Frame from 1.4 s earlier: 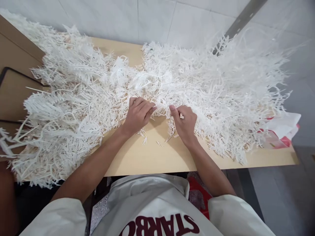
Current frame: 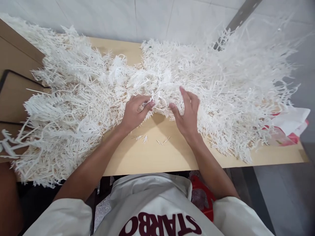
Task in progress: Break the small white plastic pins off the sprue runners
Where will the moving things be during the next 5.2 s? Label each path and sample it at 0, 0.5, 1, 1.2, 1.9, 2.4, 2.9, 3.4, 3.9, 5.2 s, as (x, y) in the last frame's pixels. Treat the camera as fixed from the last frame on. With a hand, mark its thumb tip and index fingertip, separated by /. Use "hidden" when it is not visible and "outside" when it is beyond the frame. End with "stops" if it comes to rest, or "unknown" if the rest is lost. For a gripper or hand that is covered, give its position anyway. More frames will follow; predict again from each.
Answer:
white plastic sprue with pins: (155, 100) (160, 111) (161, 117) (158, 118) (158, 111) (163, 110) (160, 115) (153, 116) (155, 121) hidden
left hand: (155, 104)/(152, 106) (157, 112)/(156, 113) (154, 112)/(156, 115) (153, 112)/(156, 115) (151, 104)/(149, 105) (152, 113)/(156, 115) (154, 110)/(156, 113) (137, 98)/(142, 102) (149, 103)/(146, 106) (157, 108)/(155, 107)
right hand: (173, 107)/(173, 96) (162, 114)/(162, 115) (161, 119)/(166, 126) (161, 122)/(166, 130) (169, 110)/(168, 104) (158, 116)/(159, 113) (161, 120)/(164, 125) (168, 130)/(169, 132) (180, 104)/(180, 96) (161, 119)/(159, 117)

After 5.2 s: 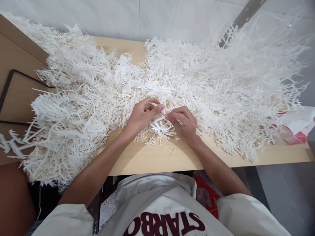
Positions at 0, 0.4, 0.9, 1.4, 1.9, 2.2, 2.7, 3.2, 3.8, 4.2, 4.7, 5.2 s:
white plastic sprue with pins: (164, 117) (168, 112) (170, 109) (171, 107) (173, 113) (171, 114) (166, 114) (141, 93) hidden hidden hidden hidden
white plastic sprue with pins: hidden hidden hidden hidden hidden hidden hidden hidden (167, 110) (169, 112) (168, 118) (168, 118)
left hand: (165, 107)/(161, 106) (170, 116)/(166, 109) (164, 112)/(164, 110) (168, 111)/(163, 113) (170, 113)/(163, 116) (168, 113)/(163, 117) (158, 110)/(162, 113) (138, 90)/(140, 95) (160, 112)/(161, 114) (161, 114)/(161, 117) (156, 110)/(158, 116) (158, 109)/(157, 116)
right hand: (168, 119)/(165, 116) (168, 115)/(171, 117) (170, 113)/(175, 117) (168, 113)/(175, 118) (168, 117)/(170, 119) (174, 115)/(175, 118) (170, 120)/(172, 123) (171, 120)/(170, 122) (166, 113)/(171, 112) (168, 116)/(170, 118) (167, 124)/(174, 128) (167, 124)/(176, 128)

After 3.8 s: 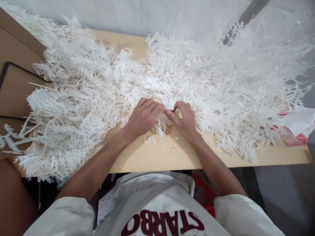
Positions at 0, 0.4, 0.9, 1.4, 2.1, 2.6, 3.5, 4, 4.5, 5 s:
white plastic sprue with pins: (167, 108) (169, 110) (167, 116) (168, 116) (152, 108) (168, 115) (167, 115) (169, 117) (169, 115) (168, 113)
left hand: (159, 110)/(161, 112) (161, 112)/(160, 115) (156, 107)/(157, 114) (157, 106)/(156, 114) (145, 97)/(144, 103) (159, 111)/(160, 112) (162, 114)/(159, 116) (162, 115)/(162, 116) (165, 117)/(161, 119) (163, 115)/(161, 115)
right hand: (166, 111)/(171, 110) (167, 114)/(170, 116) (167, 122)/(173, 126) (167, 122)/(175, 126) (160, 135)/(159, 136) (164, 121)/(166, 110) (169, 114)/(170, 115) (171, 110)/(176, 120) (176, 107)/(180, 118) (195, 95)/(192, 110)

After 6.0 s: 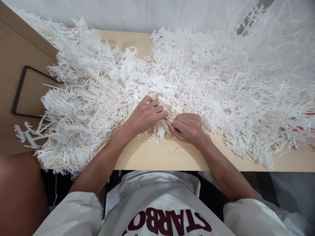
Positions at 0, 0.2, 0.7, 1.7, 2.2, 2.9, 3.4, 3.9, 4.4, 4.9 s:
white plastic sprue with pins: (165, 122) (166, 121) (165, 115) (164, 122) (168, 120) (168, 118) (115, 77) hidden hidden hidden
left hand: (162, 111)/(161, 115) (161, 109)/(161, 114) (158, 104)/(157, 102) (160, 109)/(161, 113) (161, 106)/(163, 111) (160, 105)/(163, 109) (124, 80)/(129, 86) (161, 110)/(165, 107) (163, 112)/(160, 113) (158, 107)/(162, 108)
right hand: (169, 123)/(180, 130) (169, 124)/(180, 132) (173, 117)/(172, 117) (168, 121)/(176, 129) (170, 123)/(180, 131) (172, 122)/(184, 132) (166, 134)/(175, 141) (169, 118)/(171, 108) (172, 114)/(176, 119) (172, 112)/(172, 112)

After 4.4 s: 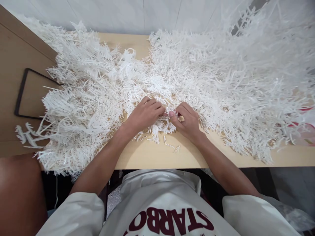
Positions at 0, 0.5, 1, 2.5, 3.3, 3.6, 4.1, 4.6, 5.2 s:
white plastic sprue with pins: (167, 114) (167, 112) (164, 115) (168, 117) (172, 112) (173, 113) (169, 119) (153, 100) hidden
left hand: (162, 111)/(159, 112) (157, 106)/(161, 107) (154, 105)/(158, 109) (161, 106)/(161, 112) (162, 110)/(161, 114) (165, 112)/(161, 116) (162, 111)/(164, 115) (149, 96)/(151, 100) (160, 111)/(161, 114)
right hand: (171, 112)/(175, 117) (171, 111)/(171, 111) (166, 116)/(173, 122) (172, 120)/(180, 129) (167, 116)/(171, 109) (172, 113)/(176, 117) (172, 123)/(181, 131) (168, 138)/(171, 141) (168, 117)/(167, 111)

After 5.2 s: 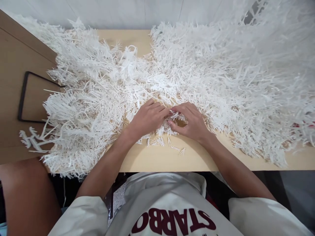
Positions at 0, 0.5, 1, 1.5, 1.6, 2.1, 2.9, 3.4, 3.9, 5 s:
white plastic sprue with pins: (176, 117) (173, 121) (155, 102) (175, 112) (175, 112) (140, 104) hidden hidden hidden hidden
white plastic sprue with pins: hidden hidden hidden hidden hidden hidden (174, 114) (157, 109) (176, 112) (171, 116)
left hand: (164, 112)/(165, 116) (165, 114)/(166, 117) (154, 96)/(152, 104) (174, 114)/(165, 121) (174, 115)/(164, 122) (146, 90)/(146, 99) (164, 112)/(166, 117) (152, 99)/(153, 103) (174, 116)/(169, 123) (174, 111)/(169, 119)
right hand: (173, 119)/(172, 113) (173, 124)/(183, 133) (162, 156)/(168, 157) (175, 117)/(175, 110) (177, 116)/(178, 117) (165, 150)/(174, 153) (174, 120)/(182, 128) (173, 138)/(183, 147) (175, 117)/(173, 110) (173, 117)/(173, 121)

